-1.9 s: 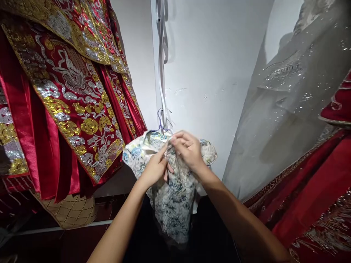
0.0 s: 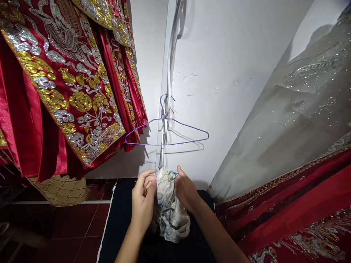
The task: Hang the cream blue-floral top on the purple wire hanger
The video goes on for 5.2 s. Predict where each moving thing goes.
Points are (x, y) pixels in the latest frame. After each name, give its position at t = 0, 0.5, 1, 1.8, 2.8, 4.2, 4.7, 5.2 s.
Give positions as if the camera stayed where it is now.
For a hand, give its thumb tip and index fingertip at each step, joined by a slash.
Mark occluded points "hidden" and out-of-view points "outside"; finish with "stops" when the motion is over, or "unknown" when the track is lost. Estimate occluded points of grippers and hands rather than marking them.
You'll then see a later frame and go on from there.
cream blue-floral top: (170, 205) (172, 222) (155, 181) (154, 182) (173, 177) (168, 171) (182, 163) (177, 166)
purple wire hanger: (166, 130) (166, 130) (166, 130) (173, 132) (175, 128) (167, 127) (168, 122) (169, 123)
left hand: (154, 182)/(155, 173) (167, 228)/(166, 229) (128, 178)/(126, 184) (131, 137)/(138, 136) (137, 141)/(139, 141) (132, 159)/(130, 160) (143, 135)/(142, 136) (145, 132)/(146, 133)
right hand: (177, 165)/(171, 182) (178, 216)/(184, 213) (177, 150)/(172, 144) (186, 160)/(174, 150) (205, 141)/(217, 126) (211, 137)/(205, 138) (216, 112)/(209, 119) (215, 118)/(206, 121)

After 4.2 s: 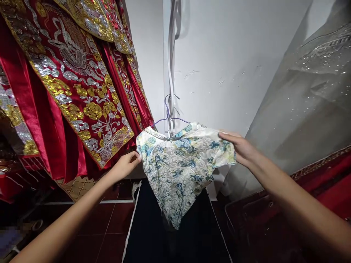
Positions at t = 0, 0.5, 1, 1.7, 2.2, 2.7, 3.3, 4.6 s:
cream blue-floral top: (177, 168) (191, 159) (185, 163) (171, 200) (147, 210) (170, 184) (175, 170) (171, 165)
purple wire hanger: (173, 126) (173, 121) (174, 121) (148, 153) (151, 161) (172, 145) (175, 131) (175, 133)
left hand: (142, 159)/(140, 160) (150, 135)/(150, 136) (152, 132)/(153, 133) (149, 146)/(151, 149) (168, 149)/(180, 149) (141, 157)/(151, 163) (159, 180)/(154, 168) (178, 194)/(180, 201)
right hand: (219, 132)/(212, 134) (221, 106)/(214, 113) (220, 112)/(212, 116) (195, 187)/(176, 177) (182, 152)/(177, 154) (226, 147)/(223, 148) (224, 139)/(221, 140) (187, 174)/(186, 187)

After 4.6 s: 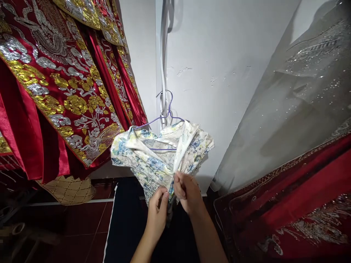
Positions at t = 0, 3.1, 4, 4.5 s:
cream blue-floral top: (162, 162) (182, 213) (162, 184) (166, 181)
purple wire hanger: (166, 130) (166, 130) (166, 130) (176, 130)
left hand: (168, 191)/(170, 198) (190, 174)/(195, 181) (142, 170)/(135, 179) (143, 144)/(144, 146)

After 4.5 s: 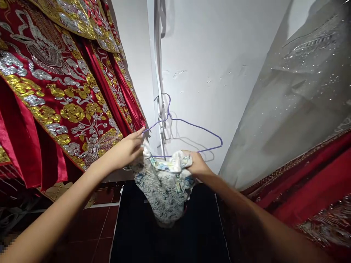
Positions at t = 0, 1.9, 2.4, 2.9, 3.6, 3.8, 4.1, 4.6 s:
cream blue-floral top: (165, 186) (169, 172) (174, 168) (176, 166) (151, 201) (158, 185) (167, 173) (166, 177)
purple wire hanger: (173, 134) (161, 125) (164, 124) (173, 115) (137, 167) (144, 144) (157, 141) (157, 140)
left hand: (140, 149)/(142, 150) (138, 130)/(141, 128) (129, 130)/(132, 127) (151, 124)/(158, 121) (133, 153)/(131, 161) (128, 144)/(124, 130) (164, 176)/(167, 168) (169, 195)/(166, 206)

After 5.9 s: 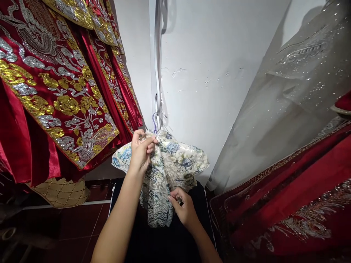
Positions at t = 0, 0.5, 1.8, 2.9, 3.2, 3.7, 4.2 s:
cream blue-floral top: (162, 172) (160, 176) (161, 176) (157, 173) (160, 194) (149, 223) (148, 194)
left hand: (155, 137)/(143, 136) (159, 160)/(157, 156) (161, 150)/(160, 154) (112, 164)/(114, 173) (139, 183)/(139, 190) (155, 199)/(156, 178) (129, 196)/(124, 204)
right hand: (170, 200)/(172, 203) (166, 210)/(170, 212) (170, 161)/(169, 164) (169, 175)/(167, 184) (181, 187)/(182, 197) (149, 209)/(144, 195) unknown

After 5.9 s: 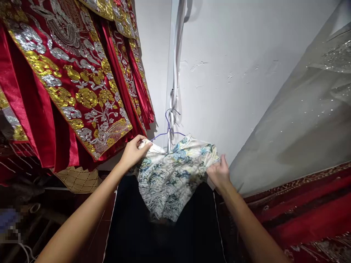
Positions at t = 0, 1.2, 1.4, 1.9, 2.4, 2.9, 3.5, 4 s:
cream blue-floral top: (170, 174) (164, 171) (172, 157) (166, 167) (158, 159) (165, 166) (171, 162) (174, 163)
purple wire hanger: (170, 139) (189, 137) (194, 123) (173, 125) stops
left hand: (151, 143)/(149, 142) (140, 150)/(153, 156) (137, 155)/(152, 160) (142, 170)/(143, 163) (151, 178)/(153, 170) (142, 177)/(130, 171) (177, 189)/(176, 198) (181, 134)/(183, 135)

